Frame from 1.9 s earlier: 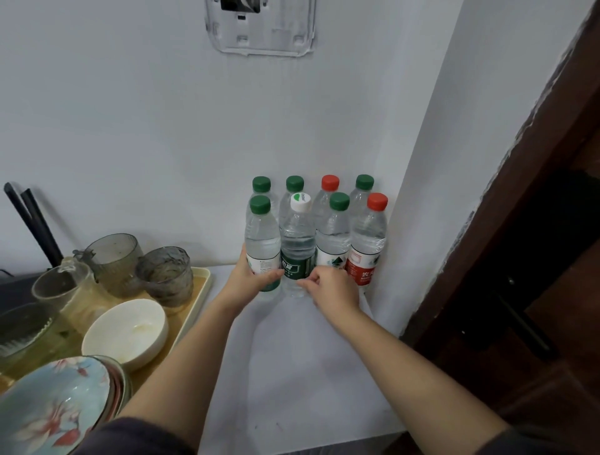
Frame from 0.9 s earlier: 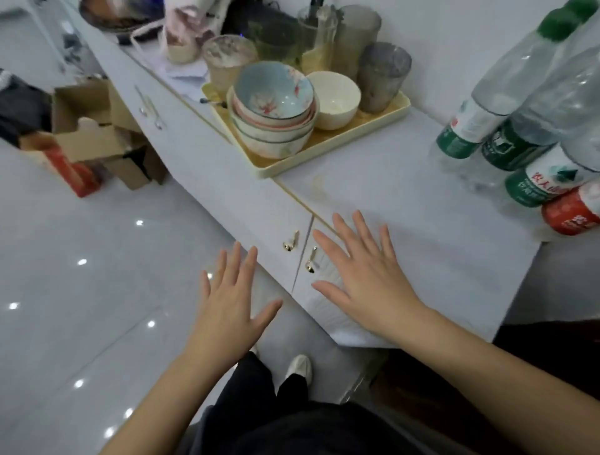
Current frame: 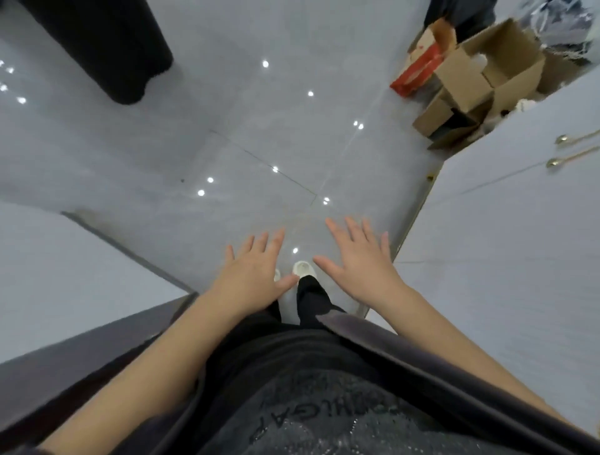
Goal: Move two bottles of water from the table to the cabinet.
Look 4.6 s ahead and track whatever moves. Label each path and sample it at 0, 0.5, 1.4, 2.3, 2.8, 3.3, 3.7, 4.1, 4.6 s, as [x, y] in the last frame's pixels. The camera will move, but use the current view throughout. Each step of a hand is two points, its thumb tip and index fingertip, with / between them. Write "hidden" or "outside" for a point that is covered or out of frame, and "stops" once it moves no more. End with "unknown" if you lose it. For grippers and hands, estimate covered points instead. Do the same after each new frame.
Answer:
left hand: [298, 270]/[280, 223] [240, 261]/[196, 251] [106, 136]/[72, 143] outside outside outside outside outside outside
right hand: [314, 253]/[328, 215] [251, 248]/[238, 214] [113, 122]/[101, 101] outside outside outside outside outside outside

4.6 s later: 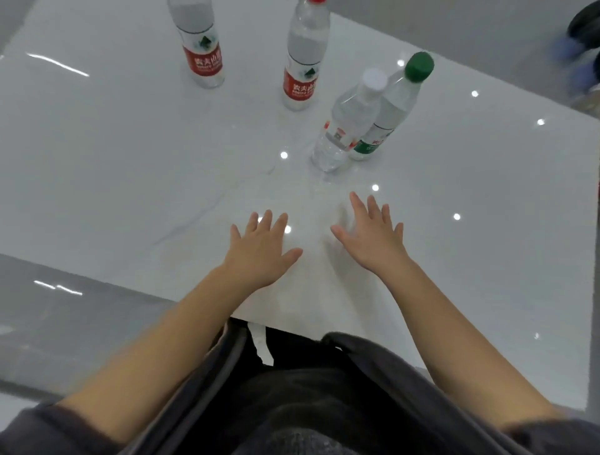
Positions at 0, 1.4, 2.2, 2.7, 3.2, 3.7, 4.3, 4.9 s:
white-capped water bottle with orange and white label: [348, 125] [324, 160] [334, 279] outside outside hidden hidden hidden
green-capped water bottle with green and white label: [391, 109] [378, 168] [380, 361] outside outside hidden hidden hidden
left hand: [298, 244]/[282, 209] [321, 184]/[318, 159] [320, 320]/[327, 288] outside outside unknown
right hand: [334, 223]/[355, 191] [336, 180]/[353, 174] [331, 341]/[351, 339] outside outside unknown

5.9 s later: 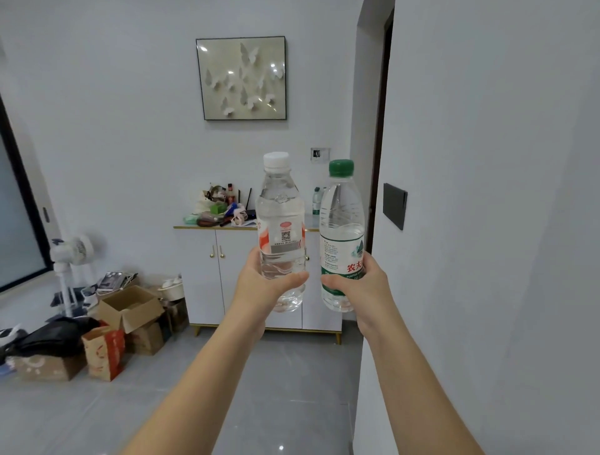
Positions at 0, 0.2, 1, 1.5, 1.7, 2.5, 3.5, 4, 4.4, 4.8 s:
white-capped water bottle with orange and white label: [281, 232] [283, 231] [280, 191] [293, 184] [298, 184] [306, 176] [328, 201] [333, 203] stops
green-capped water bottle with green and white label: [342, 235] [341, 233] [319, 195] [331, 184] [332, 184] [328, 179] [341, 197] [342, 202] stops
left hand: [309, 275]/[286, 245] [309, 268]/[288, 243] [295, 213]/[286, 200] [304, 204]/[294, 191] [308, 203]/[299, 192] [313, 191]/[308, 183] [332, 214]/[328, 209] [335, 217]/[332, 212] [337, 215]/[333, 210] [339, 214]/[334, 210]
right hand: [319, 279]/[339, 247] [322, 272]/[340, 244] [310, 220]/[321, 205] [322, 204]/[330, 192] [324, 203]/[330, 193] [323, 195]/[329, 187] [338, 213]/[341, 206] [337, 216]/[341, 212] stops

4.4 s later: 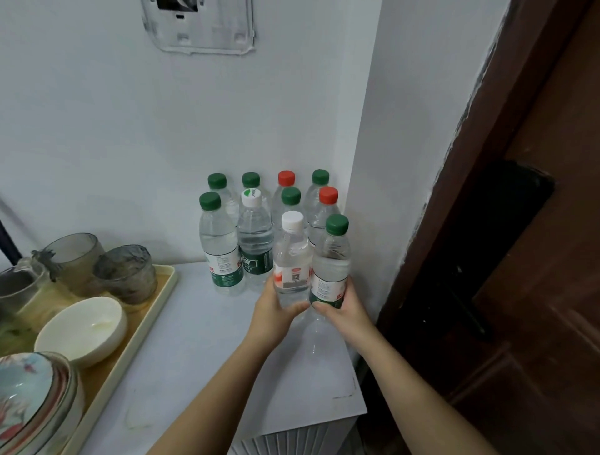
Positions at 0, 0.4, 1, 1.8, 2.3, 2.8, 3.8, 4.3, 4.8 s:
left hand: [309, 303]/[289, 271] [316, 297]/[293, 265] [312, 296]/[295, 274] [298, 353]/[250, 321] outside outside unknown
right hand: [315, 307]/[327, 275] [319, 301]/[330, 267] [320, 301]/[329, 270] [321, 346]/[336, 301] outside/[248, 397] outside unknown

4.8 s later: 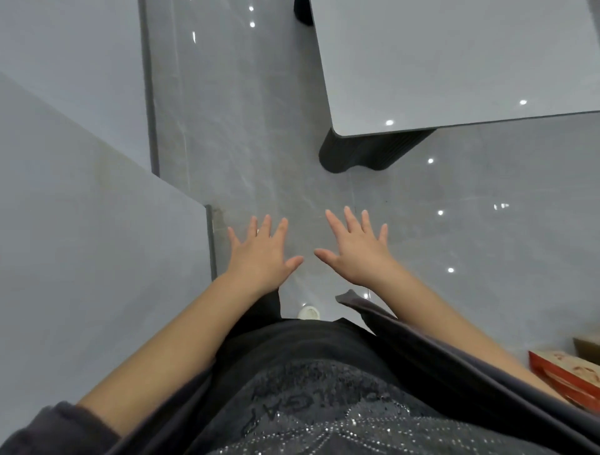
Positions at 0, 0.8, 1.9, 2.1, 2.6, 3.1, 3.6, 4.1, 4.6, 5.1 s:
left hand: [301, 251]/[282, 212] [268, 75]/[254, 49] outside outside outside outside outside outside outside outside
right hand: [315, 245]/[329, 207] [270, 72]/[288, 46] outside outside outside outside outside outside outside outside

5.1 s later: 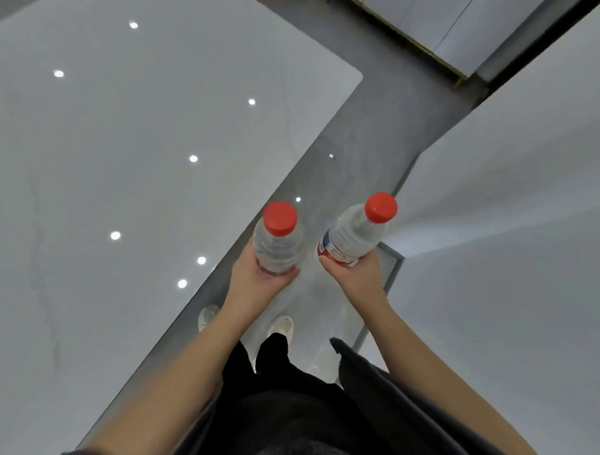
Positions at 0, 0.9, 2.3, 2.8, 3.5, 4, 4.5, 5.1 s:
red-capped water bottle with red and white label: [354, 233] outside outside outside outside outside outside outside
red-capped water bottle with red and white label: [278, 241] outside outside outside outside outside outside outside
left hand: [301, 270]/[283, 252] [569, 120]/outside outside outside outside outside outside outside
right hand: [319, 255]/[335, 239] outside outside outside outside outside outside outside

